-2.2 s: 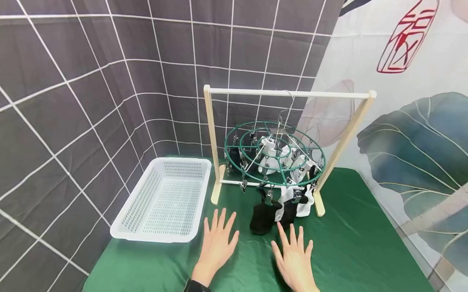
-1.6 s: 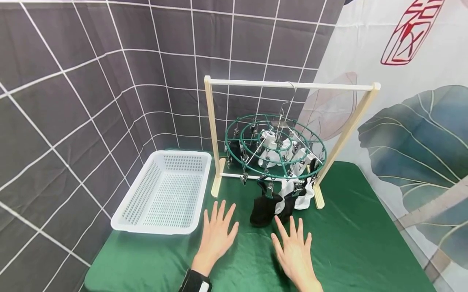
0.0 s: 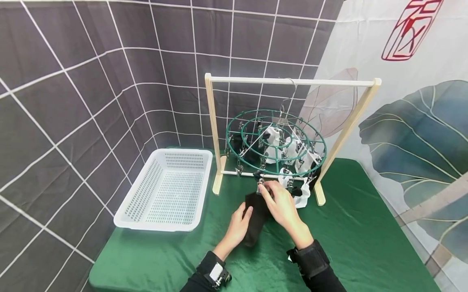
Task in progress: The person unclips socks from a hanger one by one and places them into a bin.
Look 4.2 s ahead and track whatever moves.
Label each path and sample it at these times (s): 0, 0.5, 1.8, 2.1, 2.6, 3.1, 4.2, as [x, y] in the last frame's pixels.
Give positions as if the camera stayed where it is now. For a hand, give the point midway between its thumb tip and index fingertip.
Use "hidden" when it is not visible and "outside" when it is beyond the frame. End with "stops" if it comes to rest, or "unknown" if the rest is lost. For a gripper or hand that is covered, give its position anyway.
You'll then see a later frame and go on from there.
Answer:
black sock: [255, 217] [256, 220] [263, 221] [258, 219] [255, 218] [239, 225] [187, 182]
left hand: [254, 206] [258, 210] [261, 216] [255, 214] [250, 214] [242, 210] [188, 175]
right hand: [263, 186] [261, 184] [276, 190] [278, 190] [279, 190] [283, 190] [282, 194]

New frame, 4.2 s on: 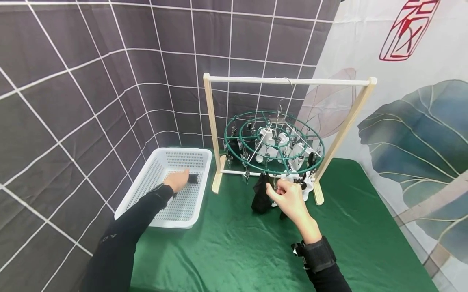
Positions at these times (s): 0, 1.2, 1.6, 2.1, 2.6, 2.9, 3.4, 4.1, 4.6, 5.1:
black sock: [186, 179] hidden [178, 190] stops
right hand: [279, 192] [277, 192] [278, 192] [277, 192] [278, 193] [285, 189] [309, 176] [300, 180] [303, 181] [308, 185]

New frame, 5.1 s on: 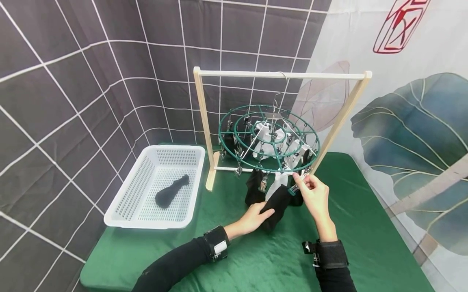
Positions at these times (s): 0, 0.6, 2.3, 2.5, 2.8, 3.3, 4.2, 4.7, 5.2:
black sock: [276, 206] [276, 203] [179, 186] [180, 186] [180, 186] [172, 187] stops
left hand: [277, 211] [270, 202] [176, 187] [176, 190] [176, 189] [199, 152] [251, 165] stops
right hand: [303, 182] [308, 185] [312, 184] [312, 184] [312, 184] [311, 184] [285, 185] [262, 177] [268, 178]

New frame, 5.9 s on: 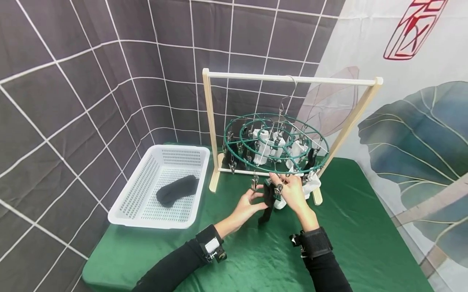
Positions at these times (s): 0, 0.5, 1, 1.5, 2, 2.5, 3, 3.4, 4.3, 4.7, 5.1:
black sock: [268, 204] [267, 205] [258, 212] [254, 211] [243, 207] [219, 187] [192, 180] [187, 184] [185, 184] [185, 185] [178, 187]
left hand: [269, 195] [274, 200] [267, 197] [265, 195] [253, 188] [227, 168] [195, 164] [187, 173] [181, 178] [187, 176] [199, 155]

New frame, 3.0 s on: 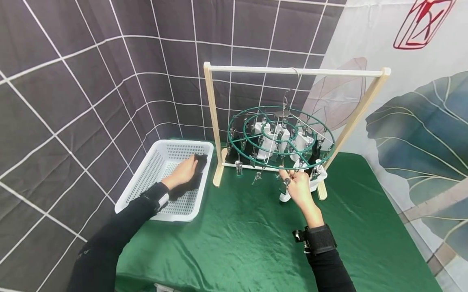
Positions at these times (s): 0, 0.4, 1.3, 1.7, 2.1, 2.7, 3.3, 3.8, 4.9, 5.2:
black sock: [192, 174] [188, 178] [187, 179] [186, 179] [174, 181] stops
left hand: [199, 159] [191, 168] [185, 172] [191, 170] [202, 150] [248, 152] [265, 162] [260, 159] [246, 148] [247, 142]
right hand: [290, 177] [290, 178] [290, 179] [292, 179] [291, 180] [291, 180] [291, 180] [297, 179] [294, 165] [293, 168]

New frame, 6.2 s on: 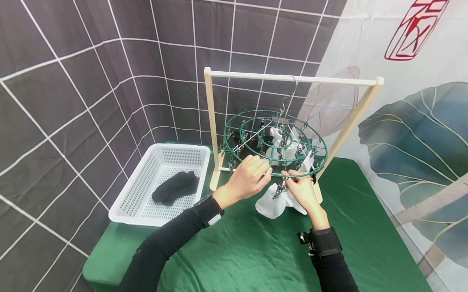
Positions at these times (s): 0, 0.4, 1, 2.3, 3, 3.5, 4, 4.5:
white sock: [271, 203] [271, 203] [271, 203] [260, 199] [248, 191] [209, 172] [182, 175] [178, 181]
left hand: [272, 171] [263, 167] [232, 157] [269, 186] [259, 182] [221, 162] [190, 162] [183, 170]

